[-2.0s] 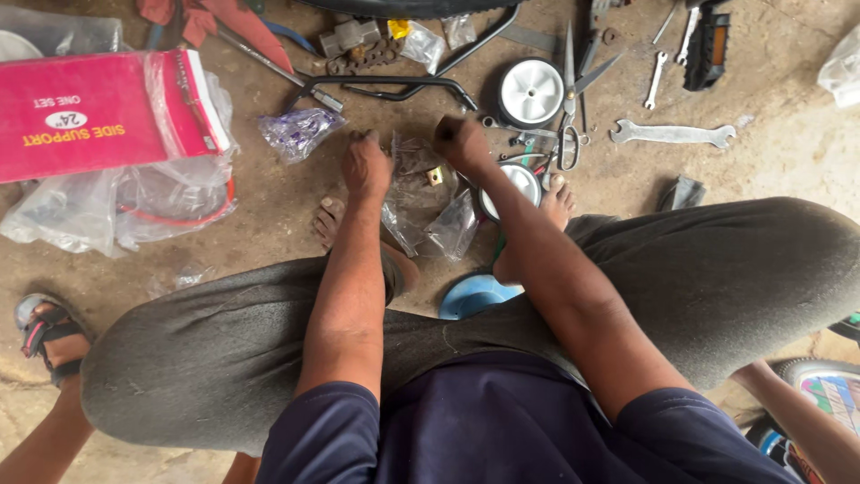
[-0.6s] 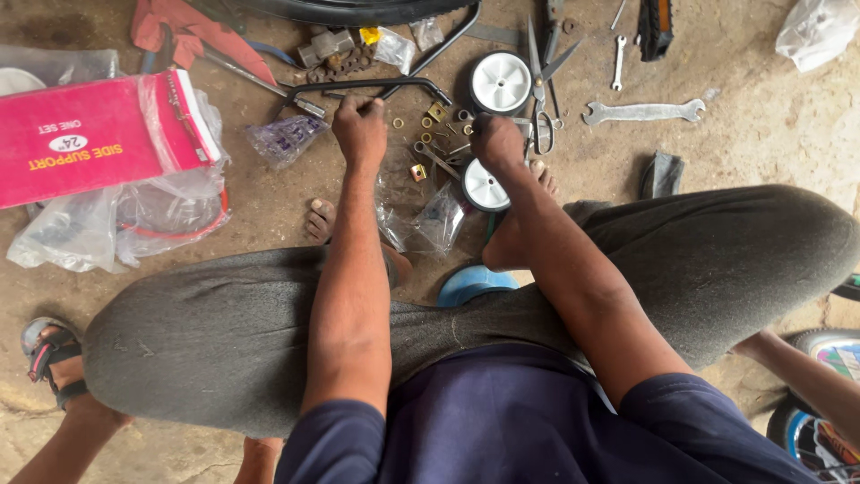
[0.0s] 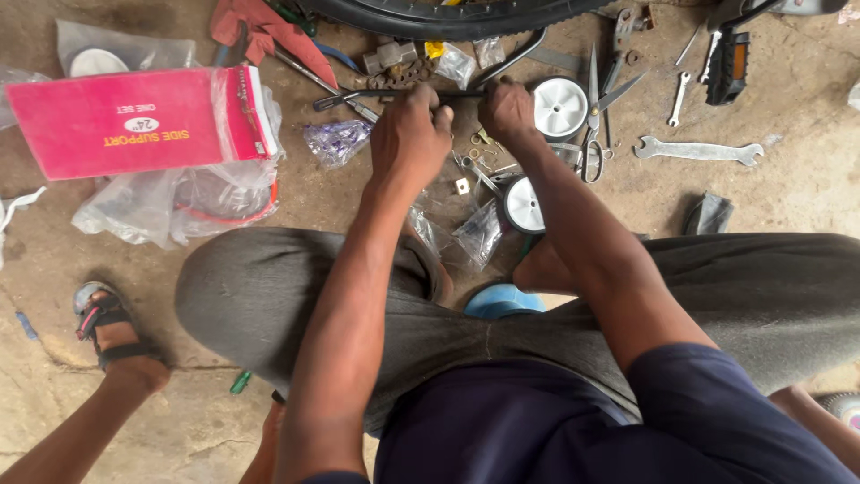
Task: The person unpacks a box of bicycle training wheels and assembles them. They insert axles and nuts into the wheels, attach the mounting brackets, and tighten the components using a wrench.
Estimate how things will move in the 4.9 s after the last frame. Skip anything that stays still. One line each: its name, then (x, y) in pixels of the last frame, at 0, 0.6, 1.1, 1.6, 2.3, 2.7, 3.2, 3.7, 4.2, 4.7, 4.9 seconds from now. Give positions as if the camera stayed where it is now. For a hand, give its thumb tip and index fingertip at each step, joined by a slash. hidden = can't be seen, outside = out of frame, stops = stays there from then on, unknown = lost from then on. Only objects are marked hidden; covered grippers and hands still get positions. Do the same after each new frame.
white training wheel with black tyre: (558, 108) (558, 108) (558, 108) (558, 108) (558, 108) (558, 108) (558, 108) (558, 108) (573, 107) (631, 116) (621, 130)
black bent metal bracket: (400, 93) (458, 158) (460, 98) (465, 95) (473, 84) (502, 122) (529, 167) (501, 125) (491, 129) (434, 180) (431, 186)
left hand: (449, 112)/(434, 103) (505, 100)/(488, 111) (478, 82)/(475, 40) (490, 75)/(490, 55) (481, 77)/(497, 63) (513, 124)/(527, 111) (565, 167)/(557, 154) (535, 108)/(532, 82) (534, 115)/(523, 91) (568, 139)/(560, 120) (562, 142)/(548, 136)
right hand: (484, 99)/(485, 88) (552, 99)/(546, 96) (515, 162)/(515, 150) (503, 115)/(504, 107) (533, 31)/(520, 38) (561, 118)/(563, 93) (565, 179)/(569, 151) (576, 117)/(592, 119) (582, 112)/(594, 92) (555, 138)/(571, 96) (555, 127)/(572, 90)

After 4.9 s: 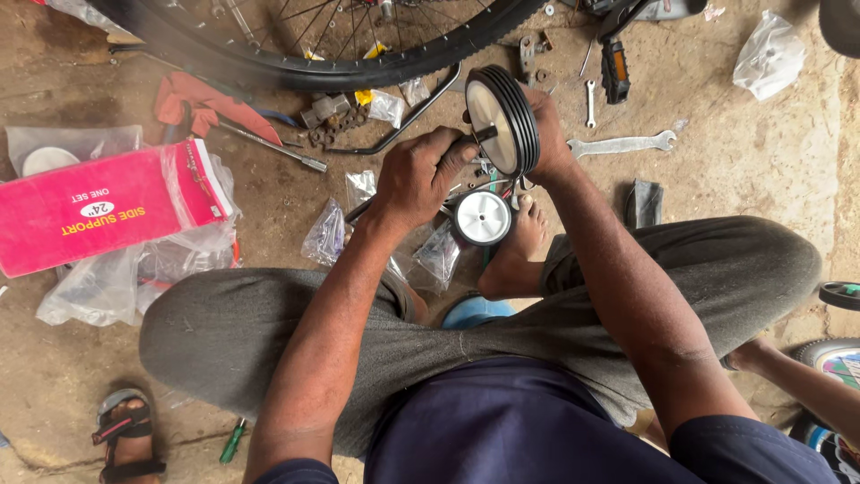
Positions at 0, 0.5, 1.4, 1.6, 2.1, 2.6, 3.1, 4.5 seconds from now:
white training wheel with black tyre: (501, 121) (459, 135) (390, 75) (377, 77) (375, 71) (343, 80) (352, 77) (377, 95)
black bent metal bracket: (365, 206) (387, 206) (423, 208) (428, 196) (426, 196) (415, 182) hidden hidden
left hand: (472, 146)/(464, 144) (445, 134)/(456, 147) (381, 114)/(401, 128) (409, 122)/(424, 123) (406, 114)/(420, 124) (366, 122)/(366, 88) (420, 145)/(378, 75) (419, 151)/(403, 102)
right hand: (473, 137)/(480, 103) (505, 133)/(512, 153) (412, 235)/(411, 238) (417, 215)/(420, 215) (408, 215)/(415, 218) (406, 203)/(410, 195) (446, 170)/(449, 159) (422, 172)/(425, 163)

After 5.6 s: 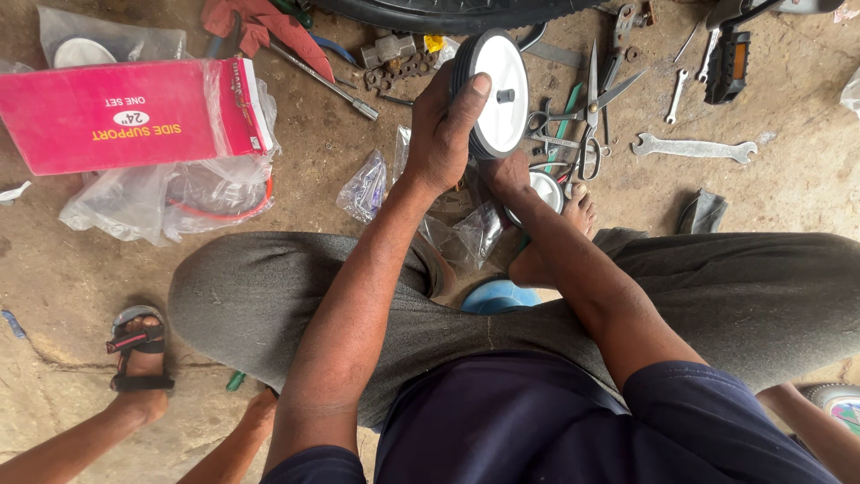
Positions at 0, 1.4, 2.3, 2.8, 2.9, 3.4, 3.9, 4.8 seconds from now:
white training wheel with black tyre: (492, 95) (506, 101) (515, 107) (515, 107) (516, 104) (515, 106) (524, 107) (525, 112)
left hand: (477, 87)/(487, 56) (499, 85)/(510, 65) (514, 96)/(521, 84) (509, 93)/(521, 79) (512, 94)/(522, 81) (512, 95)/(524, 80) (520, 97)/(526, 87) (521, 100)/(530, 103)
right hand: (481, 151)/(481, 136) (528, 118)/(539, 115) (541, 110)/(536, 102) (532, 116)/(538, 101) (532, 117)/(539, 97) (521, 120)/(535, 92) (558, 105)/(563, 94) (541, 115)/(544, 115)

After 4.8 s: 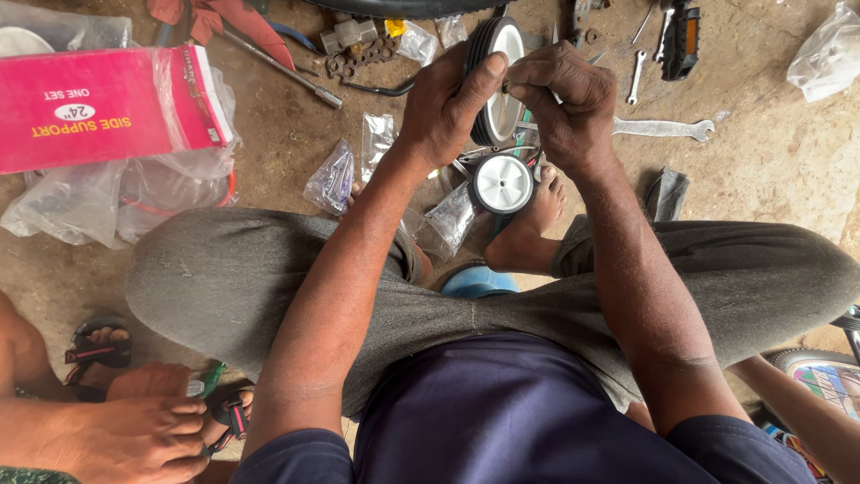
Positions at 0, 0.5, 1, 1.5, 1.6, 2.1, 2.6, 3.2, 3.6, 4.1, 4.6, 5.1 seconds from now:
white training wheel with black tyre: (496, 82) (495, 66) (487, 60) (462, 72) (460, 71) (463, 66) (454, 72) (456, 54) (408, 48) (385, 60) (385, 86) (435, 119)
black bent metal bracket: (396, 91) (396, 91) (396, 91) (396, 91) (396, 91) (396, 91) (396, 91) (396, 91) (396, 91) (461, 40) (444, 62) (266, 59)
small metal axle nut: (508, 86) (502, 77) (496, 67) hidden hidden hidden (470, 76) (437, 61) (415, 52) (391, 61) (392, 89) hidden
left hand: (491, 67)/(500, 75) (496, 51)/(498, 59) (477, 47)/(489, 50) (454, 72)/(459, 48) (457, 69)/(460, 49) (462, 59)/(462, 47) (447, 66)/(454, 36) (444, 35)/(449, 31) (397, 51)/(394, 10) (372, 60)/(380, 39) (375, 87)/(380, 61) (406, 101)/(414, 84)
right hand: (512, 85)/(515, 85) (509, 89)/(509, 83) (492, 92)/(498, 82) (464, 109)/(466, 90) (469, 108)/(471, 90) (466, 105)/(479, 93) (472, 93)/(474, 65) (472, 80)/(457, 56) (497, 45)/(492, 28) (433, 77)/(434, 69) (449, 80)/(452, 63) (321, 87)/(243, 49)

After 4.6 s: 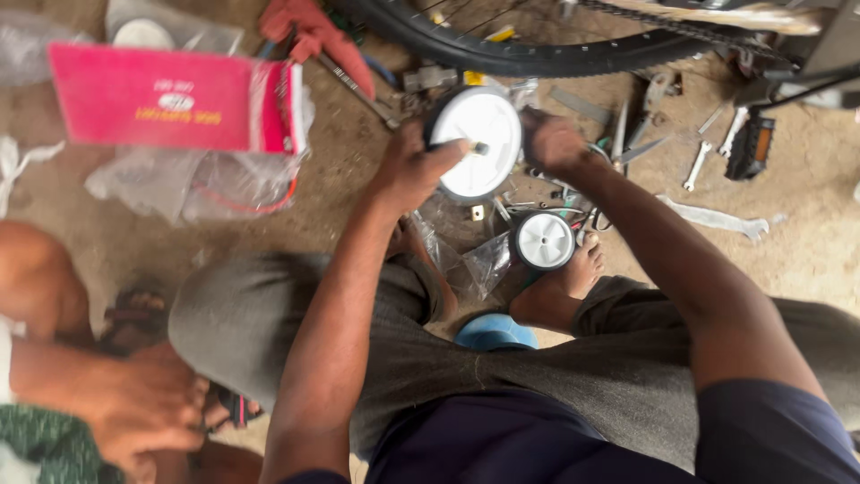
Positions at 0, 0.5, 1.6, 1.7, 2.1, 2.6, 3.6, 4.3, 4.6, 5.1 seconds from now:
white training wheel with black tyre: (474, 144) (511, 181) (502, 150) (510, 141) (501, 130) (673, 187) (697, 197) (726, 229) stops
black bent metal bracket: hidden hidden hidden hidden (535, 254) (577, 319) (591, 332) (610, 342) (609, 348) (604, 338)
black bent metal bracket: (527, 118) (382, 114) (106, 411) (193, 290) stops
small metal axle nut: (480, 148) hidden (509, 154) (517, 145) (500, 131) (678, 181) (703, 196) (733, 224) stops
left hand: (466, 145)/(475, 119) (489, 161)/(499, 144) (485, 147)/(497, 131) (481, 150)/(498, 115) (422, 93)/(506, 74) (625, 161)/(661, 128) (671, 217)/(691, 180) (700, 232)/(728, 196) (698, 235)/(727, 201) (695, 234)/(719, 211)
right hand: (526, 133)/(532, 117) (420, 140)/(362, 94) (189, 435)/(148, 406) (248, 359)/(213, 334) (560, 214)/(563, 177) (565, 303)/(571, 280) (746, 225)/(763, 202) (755, 201)/(730, 187) (749, 205)/(730, 190) (741, 213)/(729, 209)

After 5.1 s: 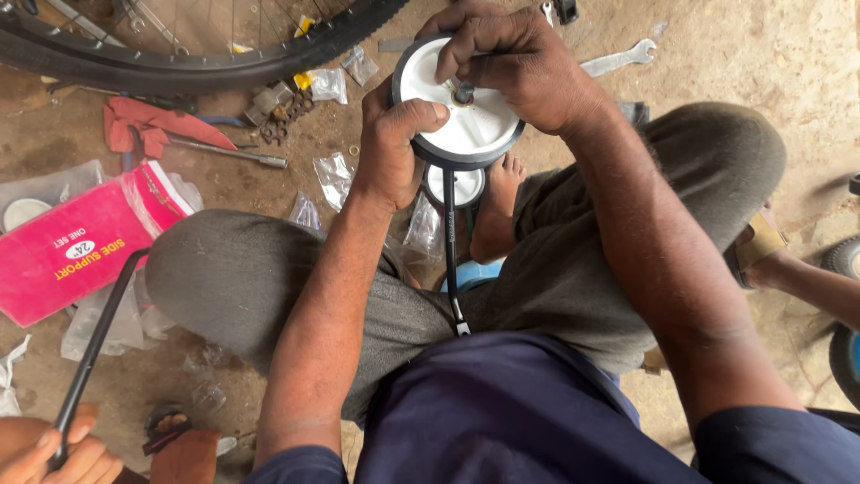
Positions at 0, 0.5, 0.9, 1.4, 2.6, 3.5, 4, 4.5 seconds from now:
white training wheel with black tyre: (458, 101) (356, 67) (347, 117) (376, 108) (414, 128) (418, 157) (409, 168) (377, 126)
black bent metal bracket: (450, 239) (390, 221) hidden hidden hidden hidden hidden (369, 225)
metal pliers: hidden hidden hidden hidden (510, 80) (512, 79) (494, 117) (528, 43)
small metal axle nut: (462, 93) (355, 52) (358, 116) (384, 113) (423, 134) (425, 165) (416, 173) (378, 127)
left hand: (433, 116)/(451, 86) (342, 95)/(359, 58) (363, 162)/(359, 100) (379, 151)/(380, 101) (398, 162)/(419, 120) (404, 180)/(415, 150) (399, 180)/(407, 139) (340, 138)/(371, 89)
right hand: (459, 77)/(443, 81) (447, 28)/(432, 34) (426, 189)/(424, 182) (421, 188)/(413, 169) (507, 108)/(497, 58) (507, 95)/(475, 81) (489, 104)/(472, 106) (511, 72)/(507, 46)

